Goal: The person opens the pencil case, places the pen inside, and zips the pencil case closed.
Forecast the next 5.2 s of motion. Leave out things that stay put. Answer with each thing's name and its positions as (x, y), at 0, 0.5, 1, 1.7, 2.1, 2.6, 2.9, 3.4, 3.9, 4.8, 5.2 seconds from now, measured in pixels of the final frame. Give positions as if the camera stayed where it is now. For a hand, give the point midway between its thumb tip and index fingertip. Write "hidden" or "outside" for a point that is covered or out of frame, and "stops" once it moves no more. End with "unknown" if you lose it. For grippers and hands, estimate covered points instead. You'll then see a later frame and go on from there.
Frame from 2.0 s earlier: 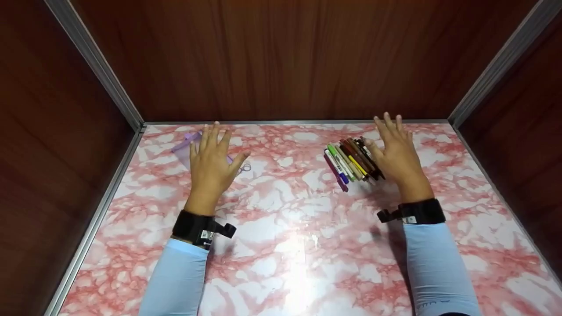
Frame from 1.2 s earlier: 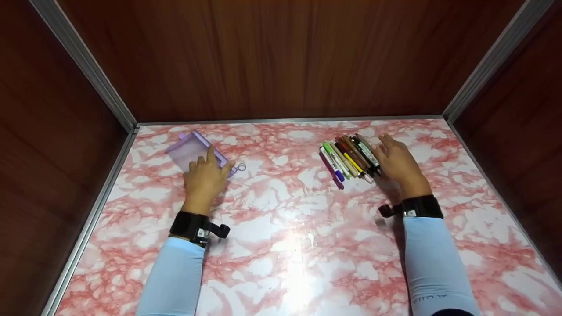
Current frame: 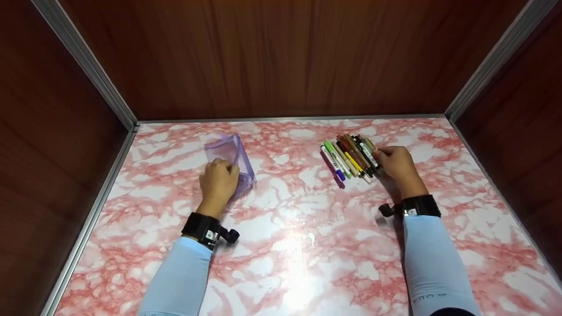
purple mesh pencil case: (232, 162) (243, 161) (252, 159) stops
beige pen: (371, 147) (373, 148) (375, 149) (362, 139) (316, 139) (274, 148) (262, 153) hidden hidden hidden hidden
left hand: (240, 164) (246, 161) (250, 162) stops
right hand: (379, 148) (377, 150) (382, 152) (367, 129) (322, 129) (280, 138) (266, 144) (277, 144) (334, 132) (379, 142) (374, 146)

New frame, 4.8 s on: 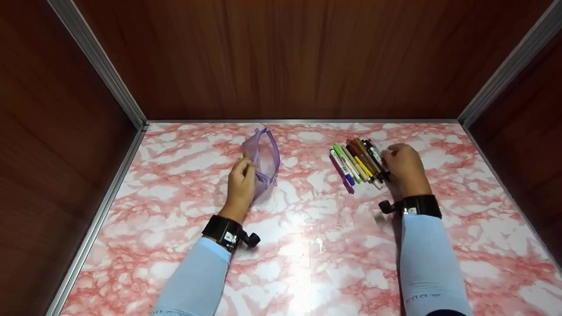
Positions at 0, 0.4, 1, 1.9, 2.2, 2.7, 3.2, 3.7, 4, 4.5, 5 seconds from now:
clear pen with red grip: hidden hidden hidden (390, 148) (384, 147) (347, 144) (299, 146) (272, 154) (261, 156) hidden hidden
right hand: (390, 147) (385, 150) (386, 156) (393, 145) (391, 135) (353, 132) (306, 135) (278, 143) (271, 151) (305, 138) (377, 136)

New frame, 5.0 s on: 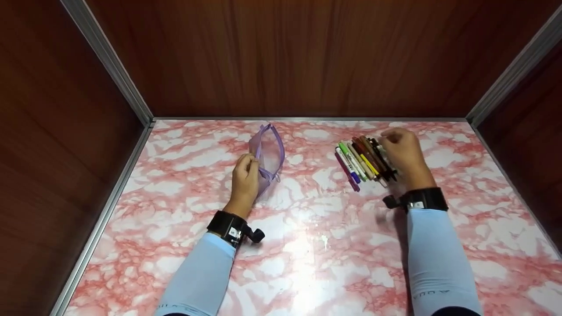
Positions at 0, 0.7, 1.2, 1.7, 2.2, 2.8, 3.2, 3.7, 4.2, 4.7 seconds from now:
pale mint green pen: (389, 159) (389, 159) (385, 152) (384, 152) (385, 151) (391, 148) (374, 144) (330, 139) (287, 147) (269, 158)
right hand: (384, 134) (394, 143) (389, 148) (387, 149) (389, 149) (396, 135) (382, 129) (339, 127) (296, 133) (283, 146)

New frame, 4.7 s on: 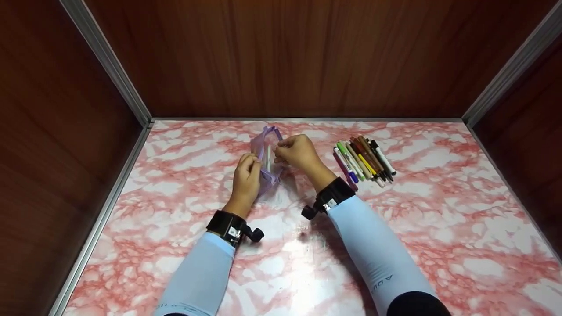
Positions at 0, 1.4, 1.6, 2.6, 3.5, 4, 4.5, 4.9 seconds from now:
white marker with black cap: (384, 158) (384, 158) (384, 158) (381, 155) (385, 150) (379, 140) (356, 135) (323, 139)
right hand: (281, 146) (387, 140) (390, 143) (383, 151) (387, 140) (386, 129) (366, 122) (333, 128)

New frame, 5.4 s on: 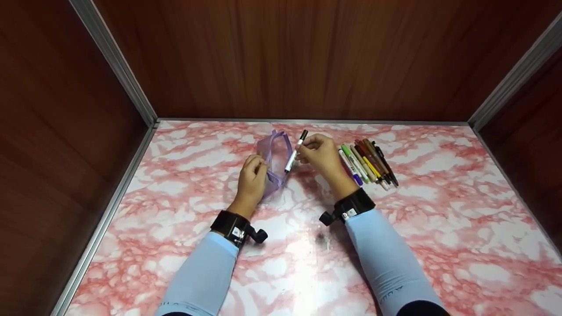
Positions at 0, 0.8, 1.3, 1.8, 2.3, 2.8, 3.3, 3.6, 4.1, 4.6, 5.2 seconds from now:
white marker with black cap: (296, 152) (272, 163) stops
slim dark pen: (385, 164) (385, 164) (385, 164) (385, 164) (385, 164) (386, 164) (387, 165) (389, 165) (393, 164) (394, 157) (373, 141)
right hand: (304, 145) (291, 156) (338, 146) (386, 143) (383, 151) (383, 154) (383, 156) (386, 155) (393, 149) (400, 142) (381, 127)

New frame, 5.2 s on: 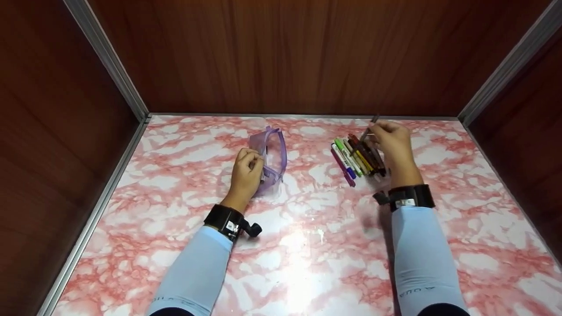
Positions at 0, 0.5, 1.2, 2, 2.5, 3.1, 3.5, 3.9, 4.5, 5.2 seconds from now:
slim dark pen: (366, 134) (320, 137) (284, 150) (268, 158) stops
right hand: (374, 121) (333, 124) (293, 137) (295, 143) (336, 130) (378, 136) (399, 143) (396, 152) (391, 150) (391, 140)

